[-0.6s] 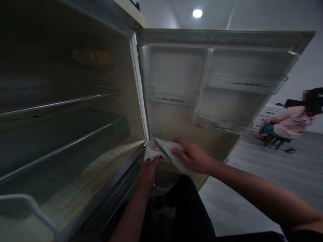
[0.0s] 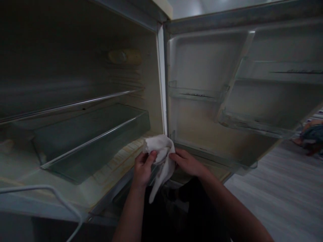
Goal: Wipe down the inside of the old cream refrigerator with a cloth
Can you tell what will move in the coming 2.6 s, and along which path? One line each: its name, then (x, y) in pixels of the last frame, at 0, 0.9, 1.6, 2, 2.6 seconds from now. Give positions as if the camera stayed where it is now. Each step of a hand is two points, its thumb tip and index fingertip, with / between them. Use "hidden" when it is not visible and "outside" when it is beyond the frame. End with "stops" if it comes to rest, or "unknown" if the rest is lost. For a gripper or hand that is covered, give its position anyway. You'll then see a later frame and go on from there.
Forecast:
white cleaning cloth: (161, 156) (172, 170) (181, 136) (184, 125) (233, 144)
left hand: (156, 151)/(156, 151) (164, 158)/(167, 154) (185, 163)/(184, 150) (189, 157)/(188, 146) (189, 157)/(187, 146)
right hand: (170, 154)/(166, 153) (187, 163)/(188, 164) unknown

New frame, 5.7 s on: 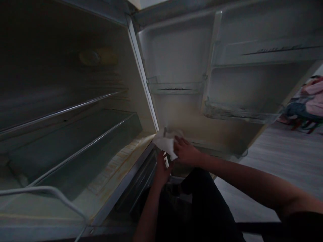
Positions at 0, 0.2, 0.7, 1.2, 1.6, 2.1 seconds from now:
white cleaning cloth: (167, 143) (158, 148) (162, 142) (173, 150) (190, 144) (199, 139)
left hand: (173, 162)/(165, 152) (170, 166)/(167, 163) (165, 166)/(161, 160) (170, 168)/(165, 162) (172, 167)/(169, 162) (174, 154)/(170, 144)
right hand: (174, 157)/(170, 150) (161, 159)/(159, 144) (167, 143)/(165, 140) (180, 149)/(178, 143) (196, 144)/(195, 139) (208, 145)/(202, 135)

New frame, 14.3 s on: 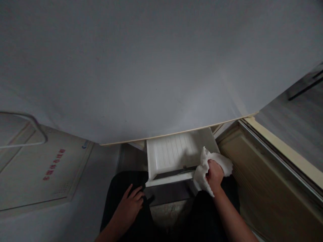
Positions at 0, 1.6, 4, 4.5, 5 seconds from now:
white cleaning cloth: (206, 171) hidden hidden (181, 134) (173, 145)
left hand: (135, 202)/(140, 203) (163, 148)/(162, 141) (161, 146)/(159, 141) (157, 141)/(157, 137) (160, 142)/(161, 138)

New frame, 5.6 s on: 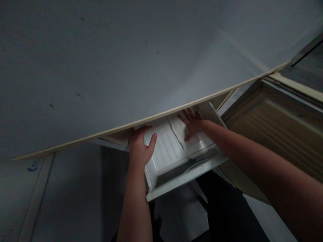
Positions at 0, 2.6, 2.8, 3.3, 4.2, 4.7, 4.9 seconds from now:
white cleaning cloth: (184, 132) hidden hidden (192, 122) (195, 111) (200, 123) (200, 113)
white plastic freezer drawer: (179, 147) (180, 146) (177, 145) (179, 147) (176, 141) stops
left hand: (155, 134)/(152, 128) (154, 139)/(152, 123) (153, 138)/(151, 123) (153, 136)/(150, 122) (196, 184)/(181, 183) (172, 151)/(168, 143) (169, 145)/(164, 130)

